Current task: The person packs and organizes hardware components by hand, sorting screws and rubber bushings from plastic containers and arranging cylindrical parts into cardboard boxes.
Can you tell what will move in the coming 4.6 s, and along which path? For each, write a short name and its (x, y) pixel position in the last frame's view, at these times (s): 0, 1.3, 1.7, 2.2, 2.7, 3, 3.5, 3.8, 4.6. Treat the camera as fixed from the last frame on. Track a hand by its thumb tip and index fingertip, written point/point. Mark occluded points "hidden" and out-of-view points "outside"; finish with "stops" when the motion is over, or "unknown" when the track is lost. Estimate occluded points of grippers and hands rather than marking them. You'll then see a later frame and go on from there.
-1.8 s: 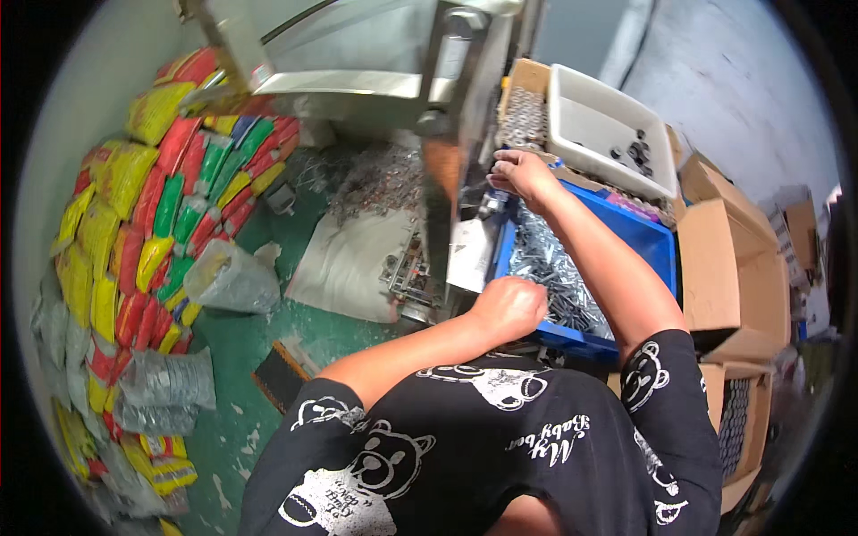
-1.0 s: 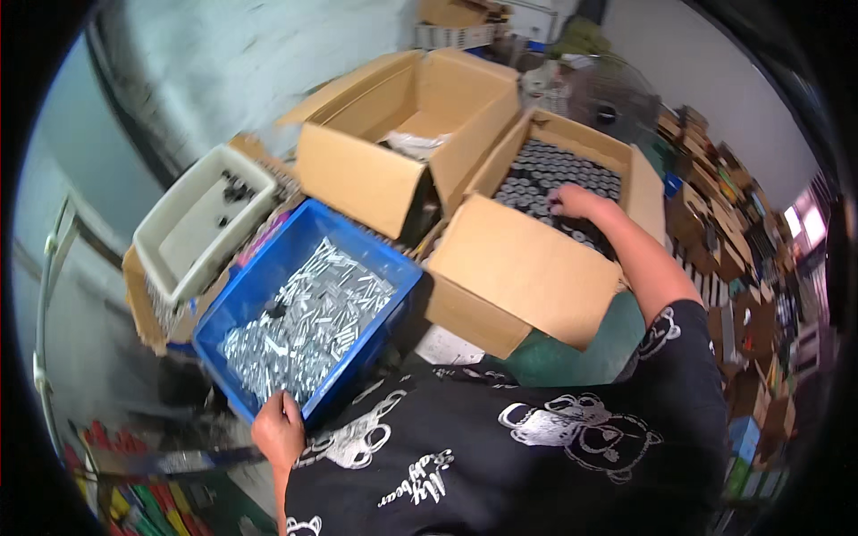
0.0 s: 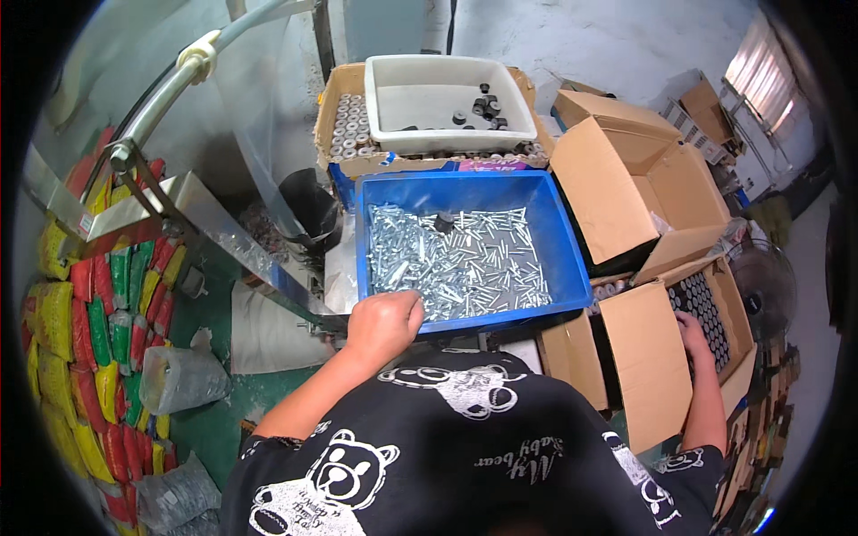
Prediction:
small black plastic part: (444, 222) (446, 223) (462, 88) hidden hidden hidden hidden hidden hidden
handful of small black bushings: hidden hidden hidden (467, 125) (526, 77) (490, 96) hidden hidden hidden
left hand: (419, 303)/(412, 308) (422, 307)/(414, 315) (426, 308)/(417, 316) (426, 311)/(416, 318) (423, 310)/(413, 317) (422, 316)/(414, 322) (435, 331)/(427, 329) (433, 328)/(422, 330) (439, 302)/(431, 301)
right hand: (676, 325)/(672, 321) (453, 232)/(442, 213) (464, 98)/(469, 95) (464, 129)/(468, 121) (514, 61)/(514, 67) (484, 82)/(492, 84) (478, 82)/(480, 85) (475, 77)/(480, 74) (330, 213)/(328, 215)

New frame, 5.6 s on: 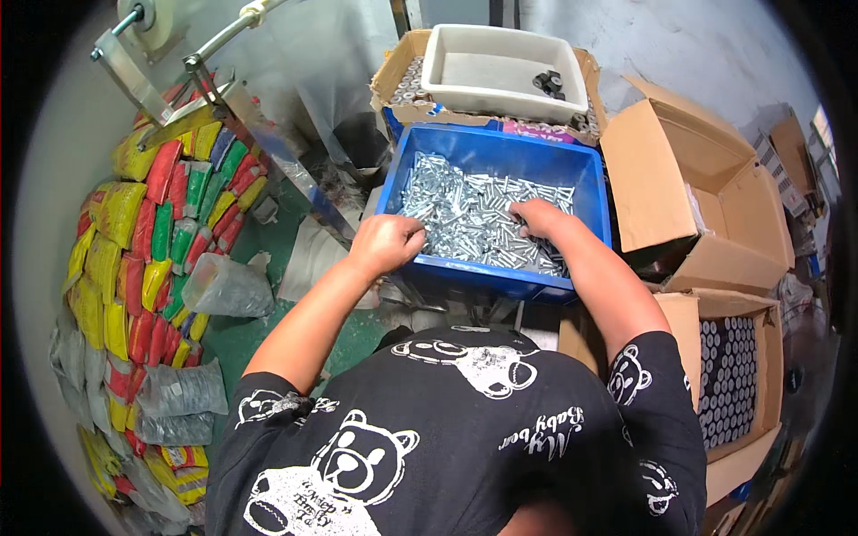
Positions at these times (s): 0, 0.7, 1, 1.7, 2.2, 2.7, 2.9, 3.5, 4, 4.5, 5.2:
handful of silver screws: (517, 214) (527, 183) (494, 175) (409, 160) hidden hidden hidden hidden hidden hidden hidden
handful of black rubber bushings: hidden hidden hidden hidden hidden hidden hidden (746, 215) (725, 173) (705, 141) (544, 89)
left hand: (421, 234)/(417, 232) (427, 235)/(419, 240) (434, 239)/(426, 246) (436, 247)/(429, 253) (418, 241)/(415, 242) (417, 236)/(411, 240) (419, 236)/(413, 240) (420, 243)/(415, 247) (411, 248)/(408, 248) (418, 249)/(413, 251) (440, 253)/(429, 257)
right hand: (524, 237)/(518, 218) (519, 172)/(516, 175) (480, 190)/(489, 186) (407, 153)/(413, 160) (484, 160)/(476, 157) (712, 375)/(712, 373) (710, 383)/(711, 382) (743, 193)/(738, 202) (669, 193)/(671, 196) (698, 122)/(691, 127) (541, 70)/(544, 67)

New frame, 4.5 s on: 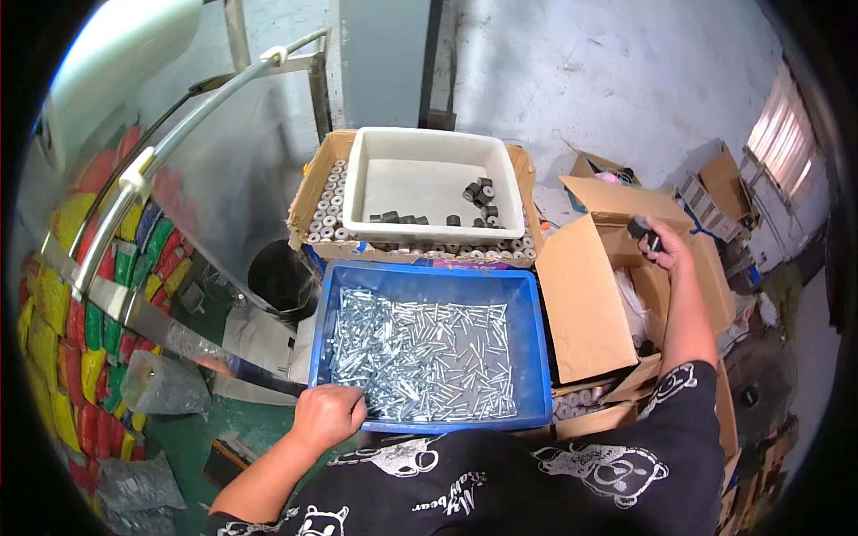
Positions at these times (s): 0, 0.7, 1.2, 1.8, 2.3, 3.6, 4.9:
large open cardboard box with white paper liner: (630, 288) (630, 288) (630, 288) (645, 290) (641, 286) (632, 287) (618, 307)
handful of black rubber bushings: (645, 234) (477, 196) hidden hidden hidden hidden hidden
left hand: (360, 400)/(355, 401) (381, 401)/(371, 404) (382, 398)/(373, 400) (359, 386)/(353, 386) (354, 381)/(348, 379) (591, 337)/(630, 330) (547, 297)/(538, 290)
right hand: (639, 217)/(631, 221) (475, 176)/(478, 170) (304, 282)/(300, 274) (611, 302)/(617, 288) (602, 320)/(609, 313) (585, 353)/(594, 327) (611, 339)/(617, 316)

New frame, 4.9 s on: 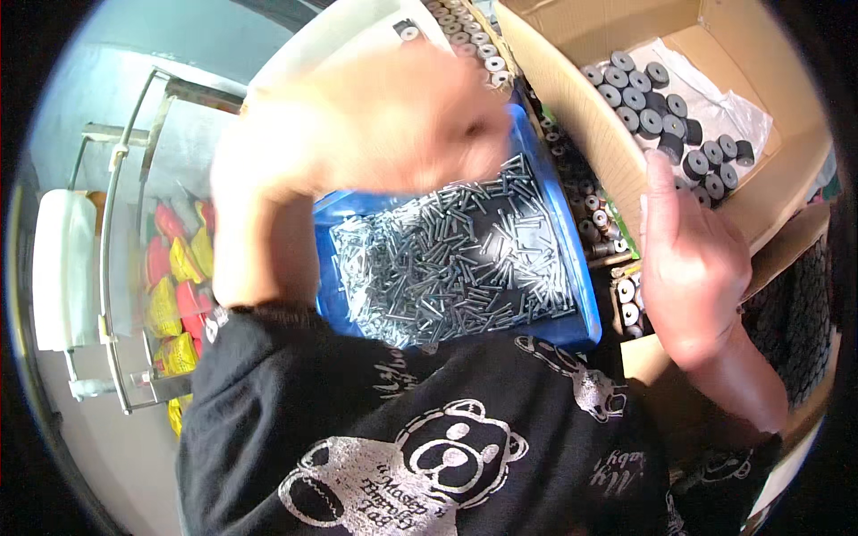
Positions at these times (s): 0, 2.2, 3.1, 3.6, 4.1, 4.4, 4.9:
large open cardboard box with white paper liner: (677, 114) (722, 65) (740, 78) (664, 75) (661, 86) (649, 96) (679, 67)
handful of black rubber bushings: hidden (667, 139) (694, 13) (460, 207) (493, 187) stops
left hand: (486, 166)/(478, 153) (638, 142)/(694, 141) (706, 45)/(712, 19) (431, 230)/(487, 191) (471, 191)/(501, 167) (465, 204)/(481, 173) (467, 186)/(478, 162)
right hand: (661, 196)/(658, 150) (634, 230)/(630, 175) (633, 222)/(633, 168) (646, 196)/(646, 147) (652, 205)/(651, 154) (653, 200)/(660, 142) (643, 209)/(644, 164)

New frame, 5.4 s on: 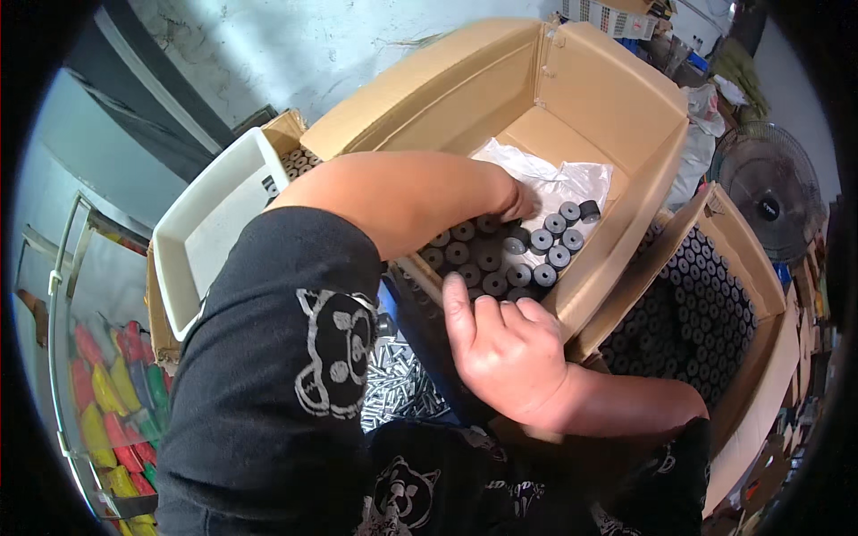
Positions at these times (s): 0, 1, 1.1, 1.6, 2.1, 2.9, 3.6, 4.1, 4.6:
large open cardboard box with white paper liner: (516, 181) (498, 202) (498, 198) (538, 183) (554, 174) (582, 166) (577, 171) stops
left hand: (518, 214)/(532, 216) (353, 303)/(365, 306) (356, 306)/(365, 306) (457, 231)/(461, 218) (491, 209)/(509, 185) (483, 202)/(514, 188) (325, 334)/(326, 290) (346, 325)/(341, 286) (416, 191)/(441, 145)
right hand: (485, 317)/(475, 275) (491, 301)/(480, 262) (493, 299)/(482, 261) (493, 310)/(486, 270) (484, 321)/(475, 279) (411, 306)/(422, 263) (417, 300)/(429, 254) (409, 273)/(425, 232) (432, 239)/(445, 242)

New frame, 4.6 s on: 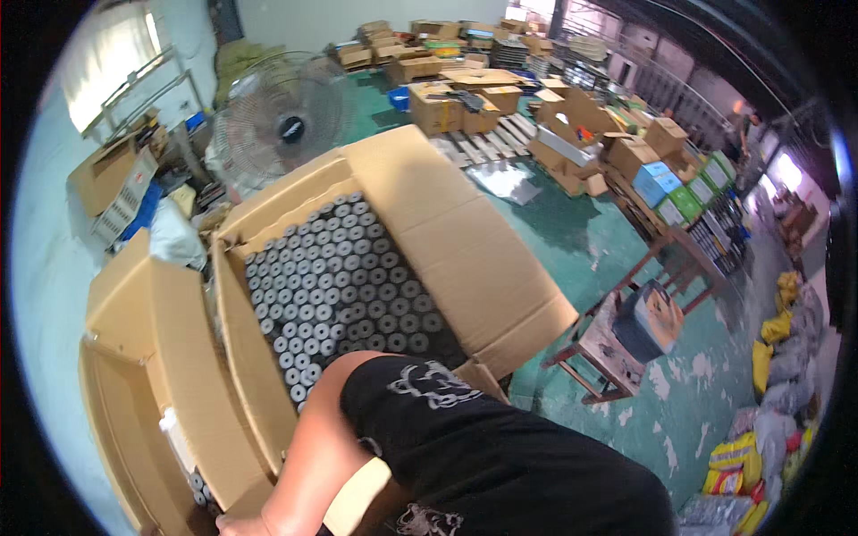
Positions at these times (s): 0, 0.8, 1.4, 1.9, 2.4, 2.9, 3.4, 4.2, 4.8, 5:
large open cardboard box with white paper liner: (168, 402) (168, 348) (162, 472) (161, 479) (155, 476) (156, 469) (158, 478) (169, 505) (153, 482) (155, 478)
handful of black rubber bushings: hidden hidden (208, 443) (208, 443) (208, 443) (208, 424) (206, 425) outside outside hidden
left hand: outside/(151, 518) (422, 384)/(450, 327) (293, 467)/(281, 429) (265, 448)/(272, 430) (242, 428)/(208, 390) (249, 417)/(229, 395) (239, 411)/(226, 400) outside (185, 454)/(173, 420) (233, 401)/(220, 365)
right hand: (225, 529)/(226, 522) (310, 416)/(297, 398) outside outside outside outside outside (248, 526)/(219, 529) outside outside

